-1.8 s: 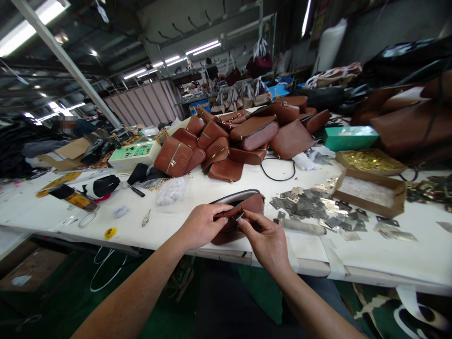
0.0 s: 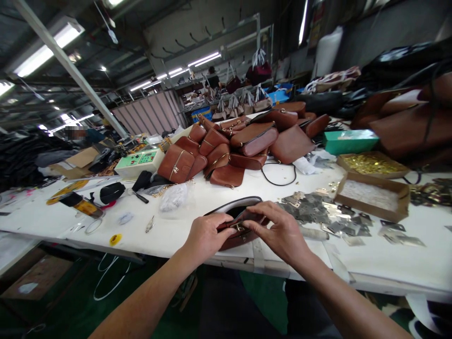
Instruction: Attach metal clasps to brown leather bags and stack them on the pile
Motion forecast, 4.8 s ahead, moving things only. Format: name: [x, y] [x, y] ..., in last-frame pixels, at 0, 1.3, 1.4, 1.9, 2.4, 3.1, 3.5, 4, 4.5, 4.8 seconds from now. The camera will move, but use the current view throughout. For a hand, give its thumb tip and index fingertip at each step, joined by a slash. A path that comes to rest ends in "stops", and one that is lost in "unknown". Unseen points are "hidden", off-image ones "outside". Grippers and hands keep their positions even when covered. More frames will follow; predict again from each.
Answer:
brown leather bag: [237, 224] [221, 293] [222, 302] [213, 301] [218, 299] [217, 304] [189, 258] [238, 260] [245, 260] [245, 257]
gold metal clasp: [240, 228] [217, 258] [218, 262] [215, 260] [219, 257] [220, 261] hidden hidden hidden hidden
left hand: [233, 229]/[236, 222] [212, 262]/[220, 252] [211, 265]/[217, 253] [211, 271]/[222, 258] [212, 271]/[226, 252] [214, 274]/[226, 256] [198, 287]/[207, 270] outside/[272, 317] [262, 286]/[260, 283] [256, 283]/[259, 274]
right hand: [244, 222]/[241, 211] [231, 251]/[225, 235] [235, 250]/[231, 235] [218, 263]/[222, 266] [220, 262]/[227, 271] [219, 265]/[225, 277] [213, 280]/[216, 276] [265, 271]/[266, 277] [280, 272]/[277, 272] [275, 271]/[275, 274]

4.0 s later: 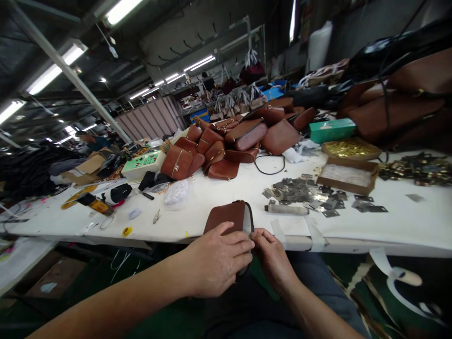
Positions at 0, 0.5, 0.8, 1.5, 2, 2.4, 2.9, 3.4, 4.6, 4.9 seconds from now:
brown leather bag: [228, 226] [238, 232] stops
small metal backing plate: hidden hidden hidden hidden [325, 211] [254, 238] [254, 239] [254, 239] [255, 240] [257, 241]
left hand: [245, 272]/[253, 259] [251, 249]/[250, 248] [247, 249]/[250, 244] [234, 282]/[257, 243] [234, 270]/[255, 241] [235, 270]/[250, 238] stops
right hand: [250, 233]/[252, 240] [265, 237]/[264, 240] [261, 238]/[263, 243] [296, 227]/[302, 234] [326, 211]/[335, 212] [254, 232]/[259, 235] [255, 235]/[256, 238] [256, 235]/[256, 238] [258, 236]/[259, 240] [258, 236]/[262, 240]

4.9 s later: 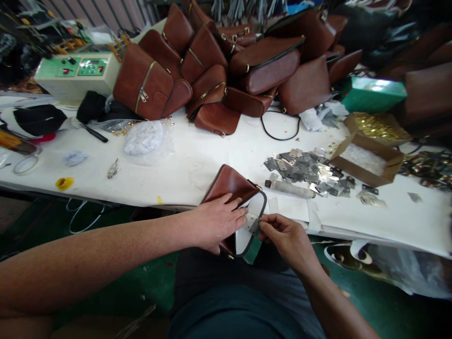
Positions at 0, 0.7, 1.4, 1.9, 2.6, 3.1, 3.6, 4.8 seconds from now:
brown leather bag: [232, 205] [233, 204] [233, 203] [232, 205] [232, 204] [230, 204] [230, 200] [280, 271]
grey-handled hand tool: [290, 189] [290, 189] [290, 189] [290, 189] [274, 210] [261, 219] hidden [278, 233]
left hand: [220, 251]/[248, 220] [220, 250]/[250, 221] [220, 251]/[250, 220] [220, 251]/[250, 221] [226, 247]/[247, 222] [227, 247]/[246, 223] [227, 247]/[243, 224] [253, 266]/[248, 251]
right hand: [260, 221]/[259, 222] [253, 217]/[253, 216] [253, 223]/[251, 219] [277, 198]/[280, 185] [284, 181]/[284, 199] [264, 196]/[269, 217] unknown

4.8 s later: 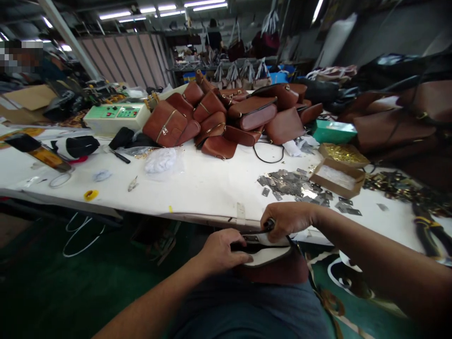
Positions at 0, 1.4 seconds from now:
brown leather bag: [272, 262] [265, 252]
grey-handled hand tool: [267, 227] [253, 207]
left hand: [250, 259]/[245, 247] [260, 240]/[246, 235]
right hand: [272, 240]/[271, 239] [263, 195]/[260, 208]

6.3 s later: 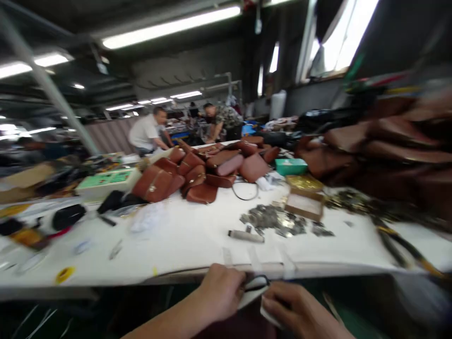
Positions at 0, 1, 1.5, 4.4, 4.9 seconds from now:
brown leather bag: [244, 313] [244, 318] [238, 322] hidden hidden
small white scrap: [268, 311] [343, 280] hidden hidden hidden
brown leather bag: [222, 157] [222, 157] [222, 157] [222, 157] [214, 178]
left hand: [247, 294]/[247, 289] [237, 298]/[243, 285] [240, 291]/[237, 289] unknown
right hand: [279, 297]/[285, 314] [343, 269]/[343, 282] [282, 306]/[282, 284] [223, 170]/[225, 173] unknown

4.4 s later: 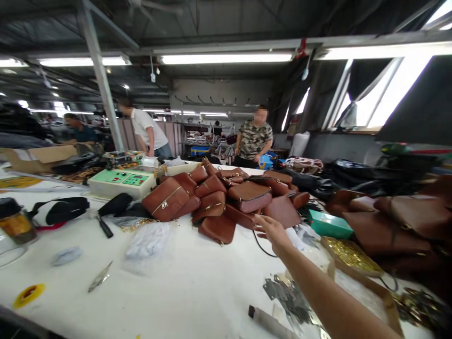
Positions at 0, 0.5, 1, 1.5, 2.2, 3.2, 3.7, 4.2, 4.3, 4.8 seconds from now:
brown leather bag: [249, 191] [240, 220] [218, 290] outside outside [239, 331] outside stops

